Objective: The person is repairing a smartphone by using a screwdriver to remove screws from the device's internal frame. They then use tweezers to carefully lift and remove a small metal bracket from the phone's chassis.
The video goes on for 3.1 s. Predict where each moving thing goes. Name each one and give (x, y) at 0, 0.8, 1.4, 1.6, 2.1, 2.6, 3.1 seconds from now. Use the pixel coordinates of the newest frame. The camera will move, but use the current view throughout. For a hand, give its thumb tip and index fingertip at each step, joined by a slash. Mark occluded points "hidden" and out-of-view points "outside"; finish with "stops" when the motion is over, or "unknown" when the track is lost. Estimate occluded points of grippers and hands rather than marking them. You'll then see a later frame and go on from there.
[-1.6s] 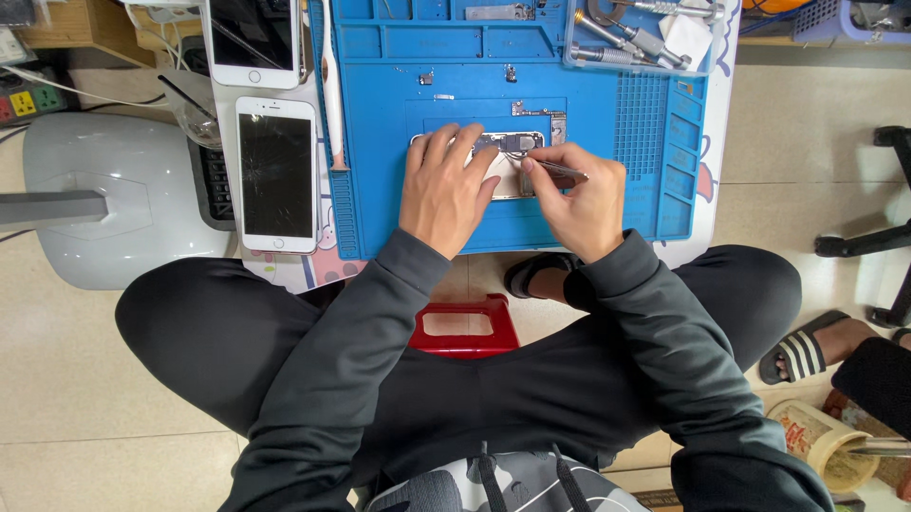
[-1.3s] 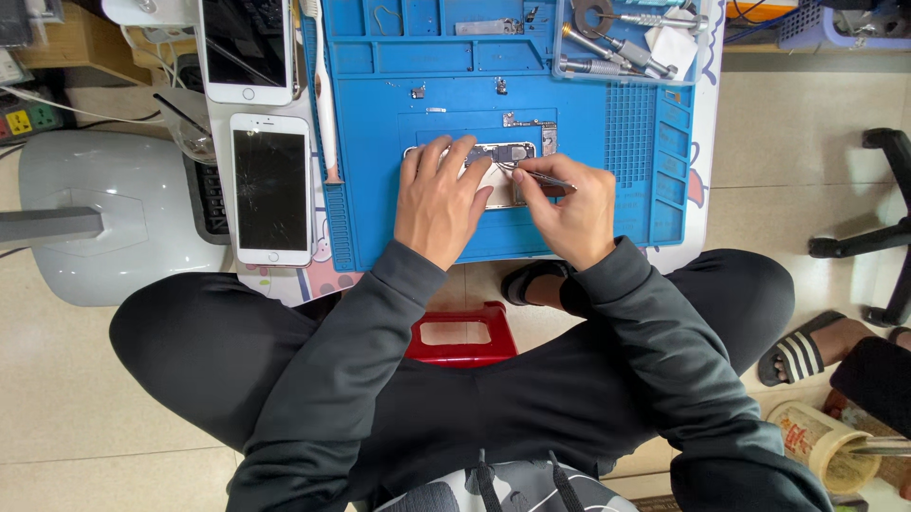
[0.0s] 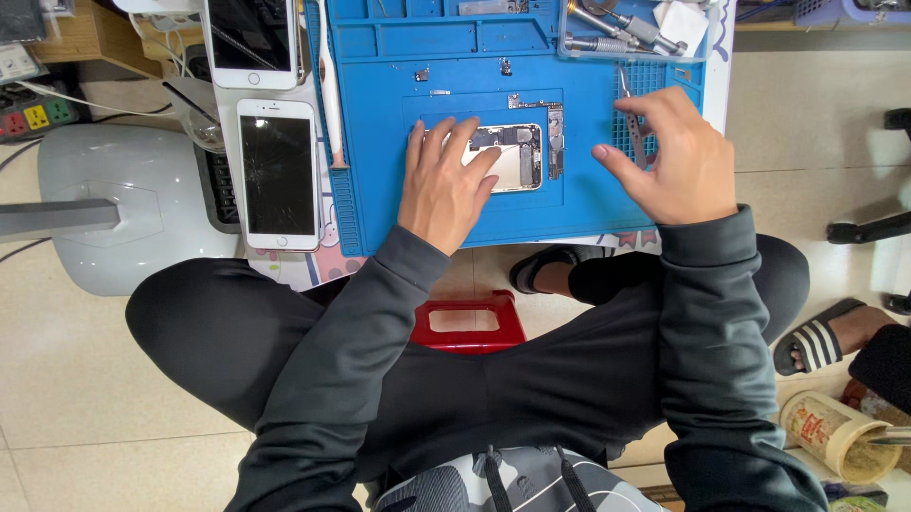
silver precision screwdriver: (643, 33) (645, 30) (658, 24) (665, 42) (556, 114) (530, 122) (527, 125)
left hand: (490, 173)/(493, 153) (495, 154)/(491, 159) (489, 156)/(489, 159) (490, 154)/(490, 159) (494, 156)/(489, 160) (488, 159)/(488, 157) (488, 161)/(489, 143)
right hand: (598, 148)/(619, 105) (654, 51)/(659, 34) (655, 31)/(670, 14) (642, 47)/(648, 40) (545, 116)/(549, 104) (523, 127)/(522, 116) (520, 132)/(518, 122)

